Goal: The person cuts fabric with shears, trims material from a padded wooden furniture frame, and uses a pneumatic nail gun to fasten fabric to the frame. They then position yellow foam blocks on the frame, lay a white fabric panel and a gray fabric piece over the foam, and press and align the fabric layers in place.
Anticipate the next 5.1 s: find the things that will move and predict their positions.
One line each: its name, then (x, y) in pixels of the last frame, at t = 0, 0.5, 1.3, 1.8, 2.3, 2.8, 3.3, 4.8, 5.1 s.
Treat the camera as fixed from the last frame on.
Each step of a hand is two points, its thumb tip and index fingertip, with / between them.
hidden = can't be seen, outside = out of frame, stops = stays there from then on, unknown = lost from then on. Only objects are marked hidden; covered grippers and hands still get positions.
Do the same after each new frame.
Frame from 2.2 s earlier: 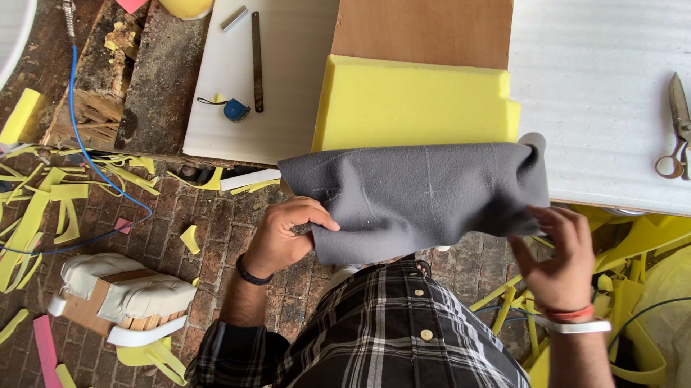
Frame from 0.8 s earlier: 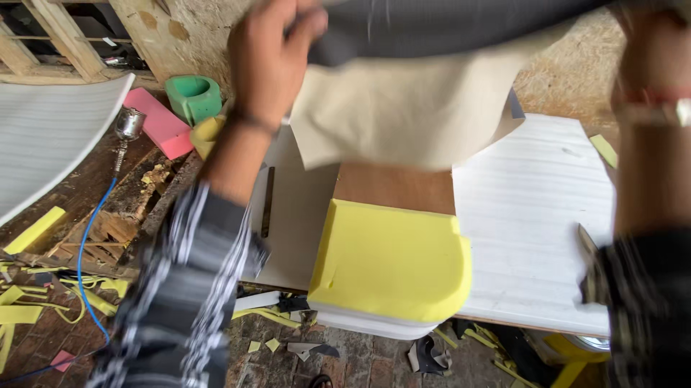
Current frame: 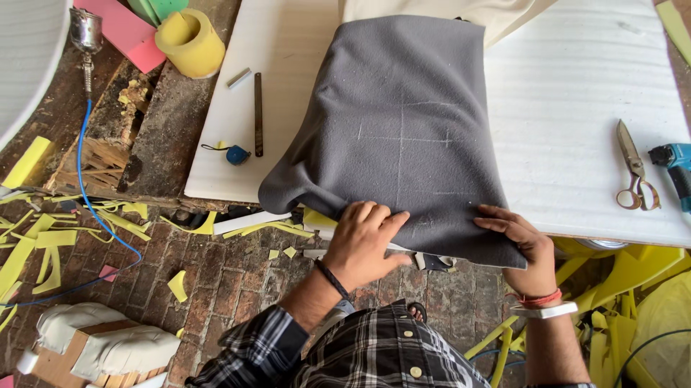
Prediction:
cream fabric piece with gray backing: (397, 140) (398, 141) (394, 179) (578, 294) (390, 160) (415, 172) (428, 200) (446, 194) (408, 202)
left hand: (407, 257)/(403, 212) (405, 244)/(397, 189) (377, 275)/(390, 264) (435, 357)/(471, 367) (300, 124)/(294, 117) (280, 198)/(287, 197) (272, 219)/(280, 220) (476, 177)/(484, 139) (464, 172)/(466, 132)
right hand: (498, 246)/(480, 218) (489, 235)/(480, 219) (479, 157)/(460, 141) (661, 190)/(656, 174) (447, 89)/(461, 44) (533, 192)/(530, 188) (592, 249)/(594, 245) (601, 167)/(603, 166) (509, 191)/(507, 194)

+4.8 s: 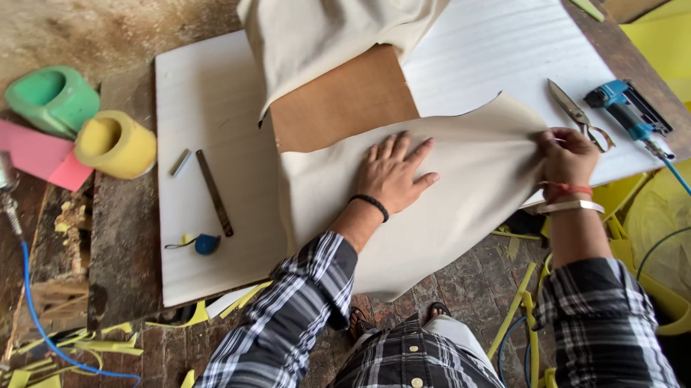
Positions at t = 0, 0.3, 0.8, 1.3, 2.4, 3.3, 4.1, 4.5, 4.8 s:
cream fabric piece with gray backing: (416, 199) (384, 219) (378, 208) (353, 202) (388, 210) (366, 205) (398, 196) (382, 197) (384, 194)
blue pneumatic nail gun: (628, 111) (628, 111) (653, 86) (598, 60) (337, 83) stops
left hand: (436, 177)/(429, 139) (424, 176)/(411, 139) (443, 173)/(423, 145) (435, 167)/(416, 142) (286, 262)/(293, 262) (278, 269)/(281, 265) (383, 301)/(383, 283) (386, 292)/(384, 287) (359, 252)/(337, 261)
right hand: (537, 128)/(539, 126) (469, 173)/(468, 176) (606, 116)/(618, 99) (564, 98)/(562, 83) (486, 215)/(472, 217) (441, 164)/(443, 147) (392, 184)/(393, 154) (381, 151)/(379, 103) (332, 158)/(306, 160)

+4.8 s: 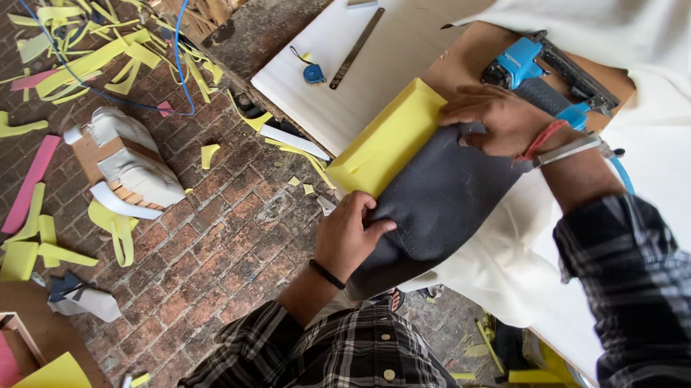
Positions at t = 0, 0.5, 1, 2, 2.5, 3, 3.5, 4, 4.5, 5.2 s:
cream fabric piece with gray backing: (459, 210) (452, 204) (451, 187) (438, 195) (471, 195) (465, 203) (463, 202) (466, 200) (484, 203) (471, 194)
left hand: (390, 221)/(370, 206) (372, 191)/(364, 190) (368, 184)/(363, 184) (318, 245)/(322, 233) (438, 184)/(440, 136) (433, 183)/(434, 136) (433, 180)/(433, 134) (433, 182)/(433, 136) (433, 182)/(434, 134) (388, 225)/(395, 192)
right hand: (462, 139)/(443, 117) (455, 101)/(450, 97) (456, 93)/(451, 90) (443, 105)/(441, 100) (550, 147)/(558, 130) (559, 183)/(554, 183) (545, 181)/(545, 189) (559, 172)/(580, 177) (433, 241)/(465, 197) (446, 194)/(477, 153)

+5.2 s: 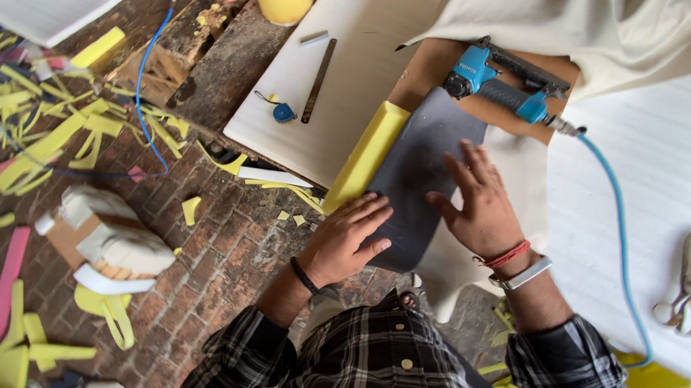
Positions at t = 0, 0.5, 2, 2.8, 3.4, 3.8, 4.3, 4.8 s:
cream fabric piece with gray backing: (459, 194) (445, 209) (434, 145) stops
yellow foam cup: (285, 9) (285, 9) (285, 9) outside (339, 57) (335, 61) stops
left hand: (388, 241)/(387, 206) (350, 218)/(359, 217) (318, 121)/(323, 122) (284, 22)/(287, 2) (326, 90)/(333, 79) (361, 92)/(364, 97) (341, 99)/(342, 104) (350, 190)/(350, 193)
right hand: (434, 197)/(453, 153) (385, 205)/(412, 162) (358, 115)/(369, 90) (279, 89)/(297, 87) (298, 131)/(312, 130) (291, 141)/(305, 140) (308, 153)/(320, 150) (350, 196)/(357, 186)

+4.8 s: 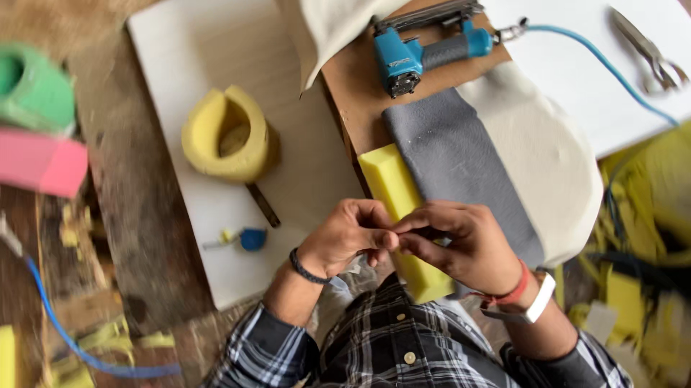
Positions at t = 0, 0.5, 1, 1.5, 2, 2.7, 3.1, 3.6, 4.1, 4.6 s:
cream fabric piece with gray backing: (497, 172) (469, 147) (481, 145) (483, 155) (495, 155) (492, 153) (497, 163) (501, 167) (509, 181) (508, 166)
left hand: (390, 236)/(386, 236) (513, 219)/(479, 200) (583, 208)/(572, 189) (433, 201)/(424, 188) (463, 190)/(453, 179) (460, 194)/(452, 187) (424, 190)/(417, 187) (410, 198)/(403, 191) (421, 205)/(413, 193) (415, 201)/(410, 193)
right hand: (403, 244)/(398, 230) (504, 162)/(498, 162) (458, 173)/(446, 162) (450, 157)/(438, 145) (483, 155)/(469, 141) (470, 156)/(454, 143) (541, 125)/(528, 102) (429, 205)/(424, 195) (439, 217)/(430, 201) (449, 199)/(438, 192)

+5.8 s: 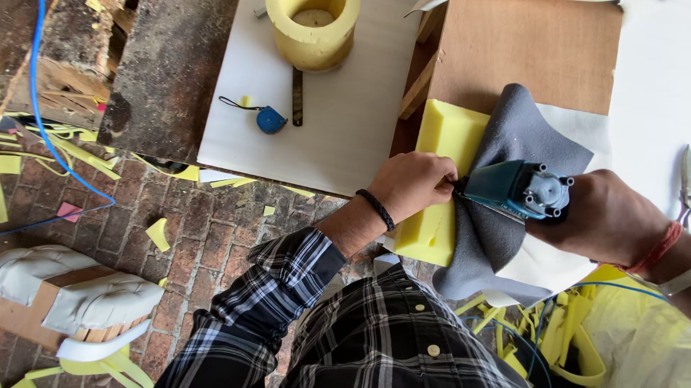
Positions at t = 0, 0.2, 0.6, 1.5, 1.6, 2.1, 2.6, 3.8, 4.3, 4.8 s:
cream fabric piece with gray backing: (524, 199) (523, 197) (523, 208) (517, 207) (524, 208) (524, 208) (524, 208) (524, 208) (525, 175) (455, 162)
blue pneumatic nail gun: (529, 192) (523, 186) (524, 180) (506, 180) (517, 174) (508, 177) (524, 177) (650, 128) (563, 138) (583, 157)
left hand: (451, 189)/(449, 181) (452, 187)/(451, 180) (453, 243)/(448, 206) (456, 240)/(455, 222) (443, 230)/(449, 217) (437, 196)/(412, 148) (436, 202)/(414, 155) (408, 183)/(396, 143) (456, 199)/(440, 179) (338, 130)/(334, 134)
right hand: (521, 223)/(547, 215) (522, 222)/(541, 207) (530, 217)/(552, 219) (517, 211)/(539, 208) (520, 207)/(544, 205) (516, 208)/(551, 200) (530, 214)/(551, 207) (607, 144)/(619, 145) (532, 150)/(553, 123) (567, 189)/(529, 188)

